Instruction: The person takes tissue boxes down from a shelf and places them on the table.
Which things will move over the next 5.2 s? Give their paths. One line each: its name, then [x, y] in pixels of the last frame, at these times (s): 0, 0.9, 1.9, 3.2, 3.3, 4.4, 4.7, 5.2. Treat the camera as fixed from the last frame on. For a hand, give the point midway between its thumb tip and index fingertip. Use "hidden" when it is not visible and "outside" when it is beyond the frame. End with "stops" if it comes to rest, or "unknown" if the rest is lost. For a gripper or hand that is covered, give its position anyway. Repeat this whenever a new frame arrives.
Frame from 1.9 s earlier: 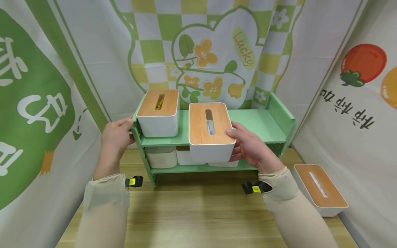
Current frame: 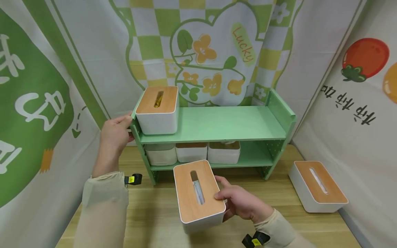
white tissue box with wooden lid and gray pack inside: [199, 195] [205, 203] [207, 203] [235, 197] [239, 198] [274, 193] [279, 194] [286, 194]
right hand: [207, 184] [213, 195] [201, 207] [217, 213] [221, 212] [253, 200] [260, 199] [267, 197]

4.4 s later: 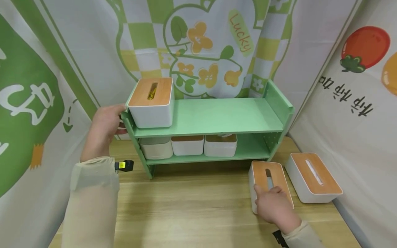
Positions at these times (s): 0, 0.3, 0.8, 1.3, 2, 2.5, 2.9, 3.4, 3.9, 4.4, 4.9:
white tissue box with wooden lid and gray pack inside: [270, 187] [276, 187] [282, 187] [285, 187] [287, 186] stops
right hand: [249, 193] [256, 192] [263, 190] [267, 189] [272, 194] [271, 192] [248, 178] [207, 145] [170, 126] [147, 116] [150, 116]

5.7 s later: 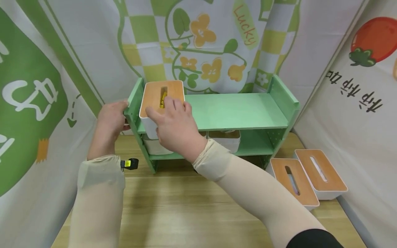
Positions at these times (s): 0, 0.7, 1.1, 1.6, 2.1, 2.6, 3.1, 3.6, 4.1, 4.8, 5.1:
white tissue box with wooden lid and yellow pack inside: [162, 107] [165, 112] [165, 113] [167, 113] [166, 116] [167, 120] [177, 146] [181, 180] [186, 193] [189, 190] [191, 189]
right hand: [153, 119] [156, 122] [167, 108] [188, 112] [182, 117] [182, 115] [190, 140] [193, 172] [195, 185] [198, 187] [199, 184]

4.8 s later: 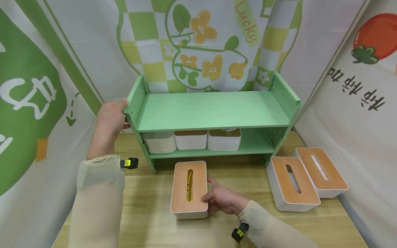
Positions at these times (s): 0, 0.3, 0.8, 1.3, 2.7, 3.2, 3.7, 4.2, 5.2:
white tissue box with wooden lid and yellow pack inside: [190, 189] [192, 188] [192, 188] [198, 188] [238, 184] [254, 183] [259, 183] stops
right hand: [199, 186] [200, 183] [174, 200] [179, 199] [225, 197] [239, 196] [245, 195] [247, 171] [285, 96]

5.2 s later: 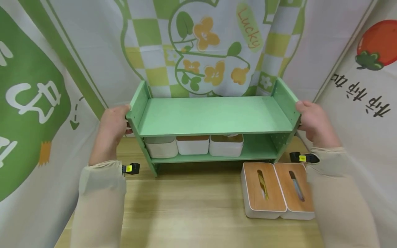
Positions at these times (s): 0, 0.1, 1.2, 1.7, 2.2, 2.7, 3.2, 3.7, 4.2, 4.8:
pale-lidded tissue box with tissue sticking out: [226, 145] [226, 145] [226, 145] [226, 145] [228, 146] [229, 148] [231, 149] stops
left hand: [128, 106] [128, 106] [198, 157] [230, 153] [235, 153] [237, 155] [238, 161] [239, 164] [237, 164] [210, 154]

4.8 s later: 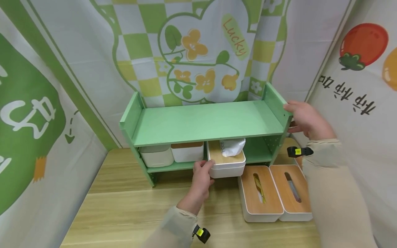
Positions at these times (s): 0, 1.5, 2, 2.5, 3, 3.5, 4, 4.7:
pale-lidded tissue box with tissue sticking out: [226, 156] [219, 179] [202, 198] [194, 203] [194, 201] [200, 198] [209, 197] [221, 195]
left hand: [205, 159] [196, 182] [181, 201] [174, 208] [173, 199] [179, 196] [188, 194] [199, 192]

